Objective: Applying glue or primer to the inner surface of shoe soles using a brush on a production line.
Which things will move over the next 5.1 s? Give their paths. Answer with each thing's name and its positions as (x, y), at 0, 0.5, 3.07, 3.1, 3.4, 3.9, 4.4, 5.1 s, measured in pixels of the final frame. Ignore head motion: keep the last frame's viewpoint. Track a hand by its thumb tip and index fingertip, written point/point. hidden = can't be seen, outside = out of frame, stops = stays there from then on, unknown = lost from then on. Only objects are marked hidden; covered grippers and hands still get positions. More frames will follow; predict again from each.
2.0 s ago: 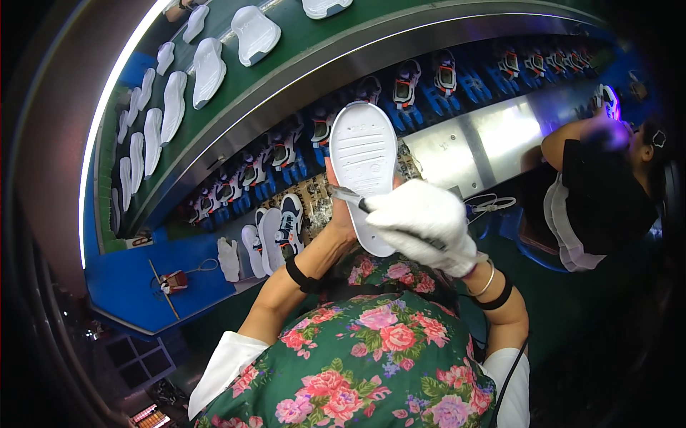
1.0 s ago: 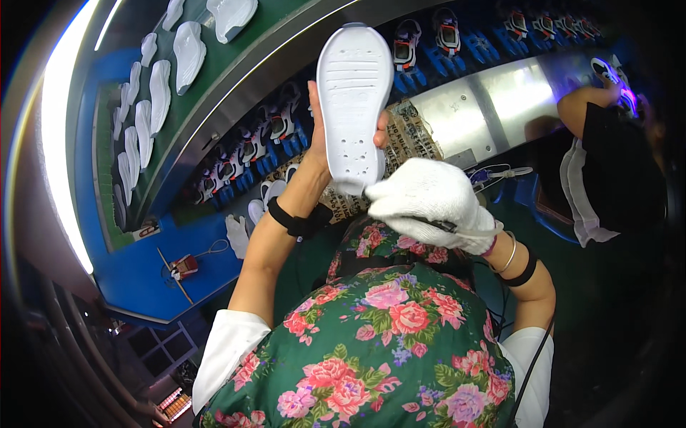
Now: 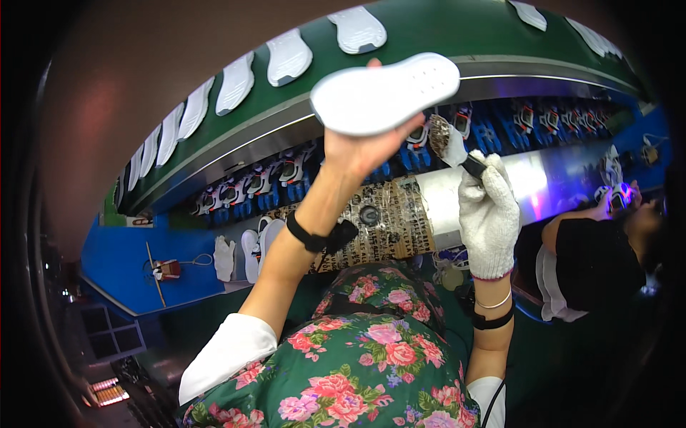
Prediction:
glue brush with black handle: (469, 164) (426, 193) (400, 231) (400, 225) (382, 247) (361, 254) (357, 243) (441, 170)
white shoe sole: (386, 94) (400, 194) (395, 165) (397, 166) (388, 168) (398, 172) (407, 163) (415, 189)
left hand: (337, 86)/(381, 64) (369, 182)/(419, 187) (359, 159)/(406, 158) (362, 159)/(407, 158) (357, 161)/(399, 167) (362, 154)/(406, 176) (364, 148)/(415, 168) (389, 174)/(433, 188)
right hand: (490, 174)/(489, 156) (438, 213)/(442, 195) (403, 249)/(402, 242) (406, 242)/(408, 234) (390, 260)/(391, 253) (375, 273)/(367, 265) (370, 269)/(367, 258) (448, 203)/(446, 186)

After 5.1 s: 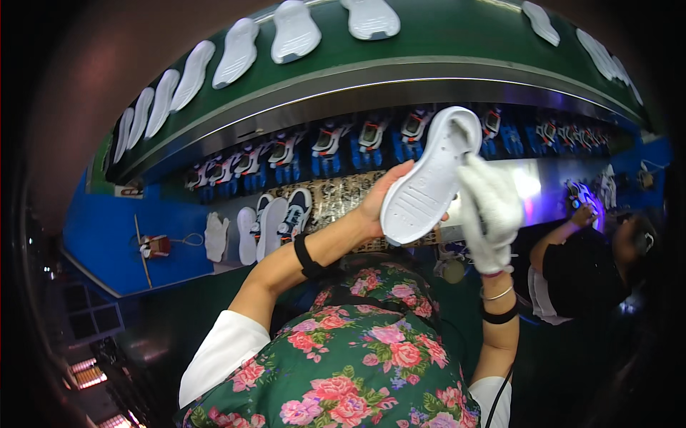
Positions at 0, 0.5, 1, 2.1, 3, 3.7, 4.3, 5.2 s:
glue brush with black handle: (464, 158) (508, 219) (462, 218) (441, 217) (434, 218) (430, 220) (433, 221) (451, 231)
white shoe sole: (431, 177) (451, 36) hidden hidden (400, 21) stops
white shoe sole: (236, 51) (236, 51) hidden hidden (207, 79) (202, 81) (198, 85) hidden
left hand: (409, 160)/(448, 177) (403, 20)/(465, 33) (327, 124)/(335, 103) (230, 97)/(214, 92) (220, 91)/(210, 82) (225, 88)/(220, 88) (214, 90)/(217, 90) (389, 100)/(400, 93)
right hand: (467, 189)/(469, 173) (518, 233)/(524, 220) (473, 224)/(474, 213) (452, 223)/(452, 211) (444, 221)/(446, 207) (440, 222)/(443, 208) (444, 223)/(445, 211) (462, 235)/(462, 225)

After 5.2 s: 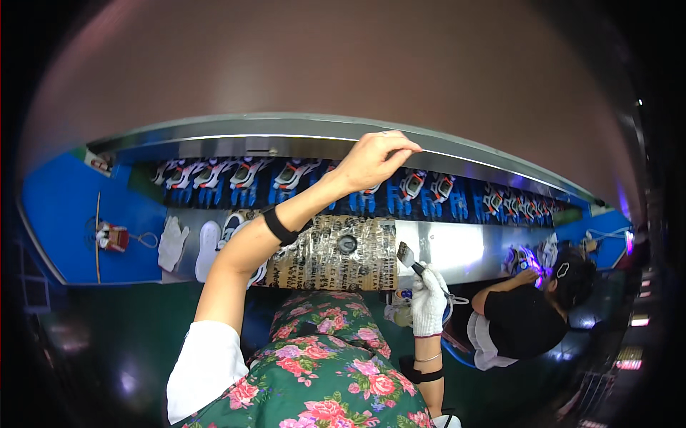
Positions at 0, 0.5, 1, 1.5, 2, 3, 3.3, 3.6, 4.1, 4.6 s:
glue brush with black handle: (418, 269) (425, 269) (427, 262) (441, 282) (458, 281) (392, 248) (393, 225) (368, 245) (354, 239) (347, 258)
white shoe sole: hidden hidden hidden hidden hidden (362, 256) (358, 253) (346, 252) (337, 242) (323, 230)
left hand: (408, 152)/(416, 149) (467, 148)/(468, 127) (484, 154)/(482, 126) (494, 134)/(490, 114) (506, 96)/(501, 95) (318, 223)/(383, 236) (324, 225)/(378, 225) (310, 225)/(368, 227) (296, 212)/(353, 215) (288, 200)/(355, 222)
right hand: (428, 273)/(428, 265) (434, 275)/(434, 267) (436, 269)/(435, 260) (447, 290)/(449, 283) (464, 289)/(468, 283) (401, 263)/(407, 249) (391, 254)/(397, 236) (371, 274)/(374, 261) (359, 274)/(355, 261) (354, 285)/(354, 273)

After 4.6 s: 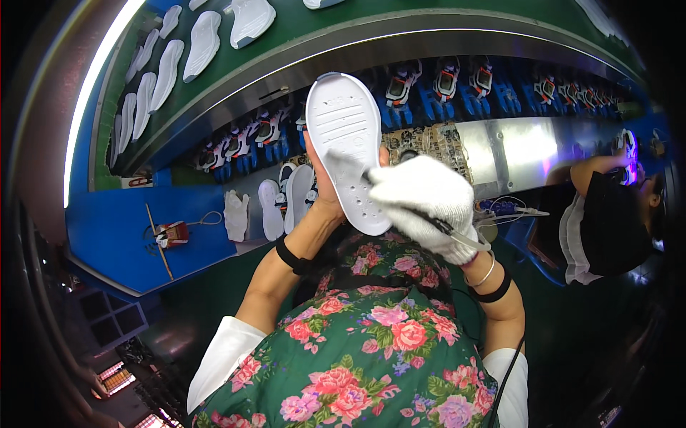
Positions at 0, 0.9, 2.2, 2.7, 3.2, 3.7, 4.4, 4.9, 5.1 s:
glue brush with black handle: (369, 175) (364, 219) (452, 135) (472, 124) (431, 161) (449, 139) (426, 183) (446, 176) (430, 216)
white shoe sole: (347, 153) (355, 128) (394, 136) (439, 163) (418, 146) (406, 113) (408, 94) (438, 100) (441, 106)
left hand: (303, 134)/(379, 134) (304, 98)/(382, 103) (350, 147)/(398, 132) (405, 156)/(451, 157) (396, 137)/(446, 136) (369, 106)/(433, 97) (369, 86)/(439, 97) (392, 81)/(458, 97) (402, 87)/(461, 106)
right hand: (386, 205)/(379, 191) (386, 246)/(378, 237) (468, 151)/(465, 130) (477, 170)/(483, 145) (451, 186)/(451, 168) (458, 171)/(461, 152) (433, 211)/(435, 199) (456, 202)/(460, 188) (443, 239)/(443, 230)

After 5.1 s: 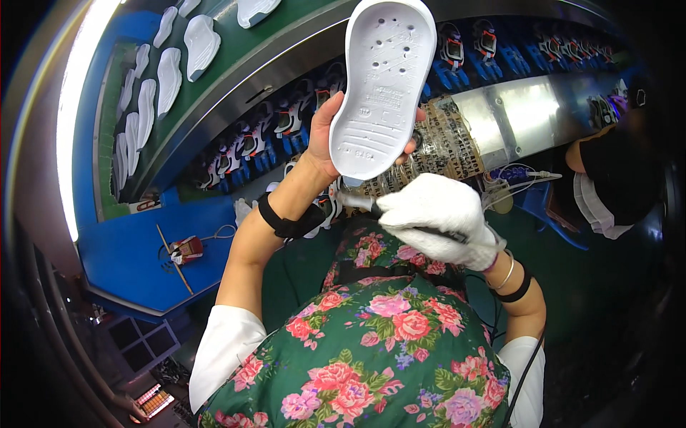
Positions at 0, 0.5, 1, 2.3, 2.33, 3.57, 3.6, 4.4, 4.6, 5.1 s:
glue brush with black handle: (377, 207) (411, 185) (509, 85) (567, 139) (566, 140) (539, 112) (535, 108) (477, 97) (511, 75) (471, 113)
white shoe sole: (382, 89) (424, 81) (468, 108) hidden hidden outside stops
white shoe sole: hidden hidden hidden hidden hidden (467, 116) (467, 124) (462, 117) (461, 125) (441, 110)
left hand: (328, 83)/(403, 83) (371, 74)/(434, 85) (432, 96)/(474, 109) unknown
right hand: (398, 229)/(390, 220) (430, 208)/(430, 200) (516, 117)/(516, 101) (575, 146)/(577, 137) (574, 148)/(576, 138) (554, 120)/(552, 104) (550, 117)/(547, 99) (490, 144)/(489, 122) (521, 121)/(525, 90) (488, 146)/(486, 128)

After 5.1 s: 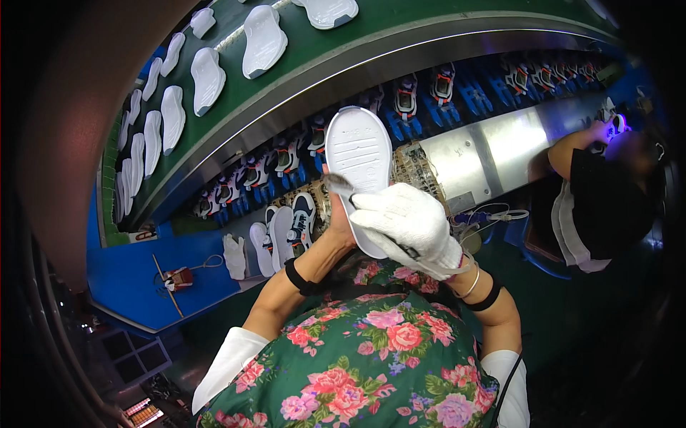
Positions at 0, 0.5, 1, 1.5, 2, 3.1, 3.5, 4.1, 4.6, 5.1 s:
glue brush with black handle: (354, 199) (365, 194) (360, 236) (374, 227) (419, 210) (449, 138) (448, 151) (431, 181) (417, 201) (429, 181)
white shoe sole: (360, 180) (345, 170) (340, 159) (368, 161) (379, 122) (419, 177) (414, 176) (400, 147) (392, 131) (405, 115)
left hand: (321, 170)/(377, 162) (300, 161)/(374, 168) (295, 152)/(360, 149) (320, 131)/(391, 142) (335, 94)/(410, 107) (382, 175)/(435, 170) (387, 176)/(432, 172) (363, 145)/(421, 132) (362, 129)/(420, 124) (363, 108)/(423, 110)
right hand: (373, 225)/(364, 212) (382, 222)/(375, 208) (377, 263)/(369, 254) (391, 250)/(384, 242) (435, 211)/(431, 200) (463, 176)/(466, 156) (458, 184)/(460, 166) (443, 204)/(444, 187) (430, 227)/(428, 215) (440, 204)/(440, 191)

